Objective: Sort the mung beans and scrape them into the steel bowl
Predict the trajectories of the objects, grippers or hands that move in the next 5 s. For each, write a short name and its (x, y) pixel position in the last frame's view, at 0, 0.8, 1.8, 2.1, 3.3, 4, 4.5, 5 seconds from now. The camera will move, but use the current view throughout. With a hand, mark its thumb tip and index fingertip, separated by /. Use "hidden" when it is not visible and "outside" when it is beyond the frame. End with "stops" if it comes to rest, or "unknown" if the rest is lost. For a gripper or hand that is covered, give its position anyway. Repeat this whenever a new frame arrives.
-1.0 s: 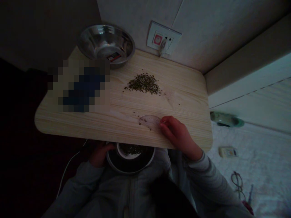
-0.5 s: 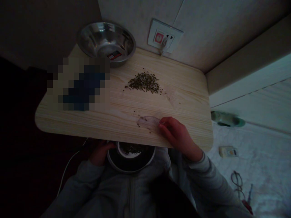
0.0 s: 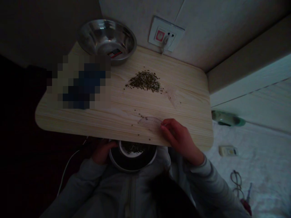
steel bowl containing mung beans: (133, 155) (132, 155) (126, 155) (110, 156) (103, 156) (122, 153) (144, 151) (165, 138)
clear plastic scraper: (151, 124) (146, 122) (126, 91) (97, 49) (82, 74) (177, 104) (178, 122) (194, 116)
left hand: (120, 142)/(120, 135) (118, 142)/(118, 137) (110, 144)/(113, 136) (92, 147)/(97, 137) (81, 151)/(87, 143) unknown
right hand: (163, 128)/(161, 127) (156, 126)/(155, 124) (139, 94)/(139, 104) (108, 57)/(110, 66) (92, 69)/(96, 76) (192, 105)/(183, 102) (191, 133)/(181, 123) (192, 131)/(199, 122)

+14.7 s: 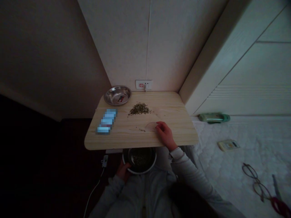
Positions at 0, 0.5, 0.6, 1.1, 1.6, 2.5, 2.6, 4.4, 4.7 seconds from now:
clear plastic scraper: (152, 127) (151, 126) (151, 127) (151, 126) (151, 127) (144, 136) (145, 135) (151, 128) (151, 128)
left hand: (131, 164)/(128, 152) (132, 162)/(130, 150) (132, 161)/(130, 149) (130, 158)/(130, 148) (127, 158)/(125, 155) (127, 160)/(124, 160) (127, 160)/(125, 160) (130, 160)/(130, 154) unknown
right hand: (157, 128)/(156, 124) (157, 128)/(156, 124) (157, 128)/(156, 124) (157, 128)/(155, 124) (157, 128)/(156, 124) (149, 140)/(148, 135) (150, 140)/(150, 135) (157, 129)/(155, 125) (157, 129)/(155, 125)

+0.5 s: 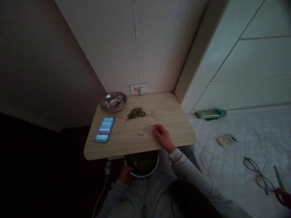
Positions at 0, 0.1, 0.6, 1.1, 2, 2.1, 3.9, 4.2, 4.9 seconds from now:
clear plastic scraper: (149, 130) (149, 130) (148, 130) (149, 131) (143, 141) (144, 139) (149, 131) stops
left hand: (134, 168)/(130, 156) (134, 167)/(131, 155) (132, 164)/(131, 153) (128, 164)/(126, 162) (128, 167)/(126, 167) (129, 167)/(127, 167) (132, 166)/(131, 160) unknown
right hand: (155, 131)/(153, 127) (155, 131)/(153, 127) (155, 131)/(153, 127) (155, 131)/(153, 128) (148, 144)/(147, 139) (149, 144)/(148, 139) (155, 132)/(153, 129) stops

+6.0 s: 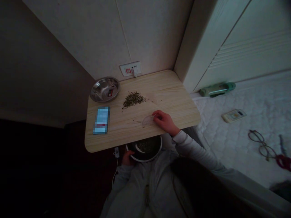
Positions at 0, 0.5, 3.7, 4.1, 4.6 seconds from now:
steel bowl containing mung beans: (145, 148) (145, 149) (137, 150) stops
clear plastic scraper: (148, 121) (149, 122) (135, 137) (138, 133) (149, 121)
left hand: (134, 152)/(132, 148) (134, 152)/(133, 148) (129, 153)/(127, 151) (129, 153)/(127, 151) (130, 153)/(127, 154)
right hand: (155, 119)/(152, 116) (156, 120)/(153, 117) (141, 136)/(138, 133) (145, 134)/(142, 130) (155, 124)/(154, 119)

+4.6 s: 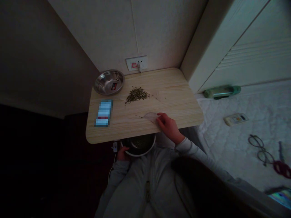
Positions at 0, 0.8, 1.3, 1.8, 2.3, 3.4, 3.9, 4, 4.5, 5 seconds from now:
clear plastic scraper: (151, 117) (157, 104) (150, 110) (147, 115) (147, 114) (147, 115) (146, 117) (146, 117) (136, 123) (135, 127)
right hand: (158, 120)/(157, 115) (164, 107)/(162, 103) (158, 110)/(156, 107) (154, 114)/(152, 111) (155, 114)/(153, 111) (154, 115)/(152, 112) (154, 116)/(151, 113) (153, 116)/(151, 113) (142, 122)/(139, 120) (141, 126)/(138, 123)

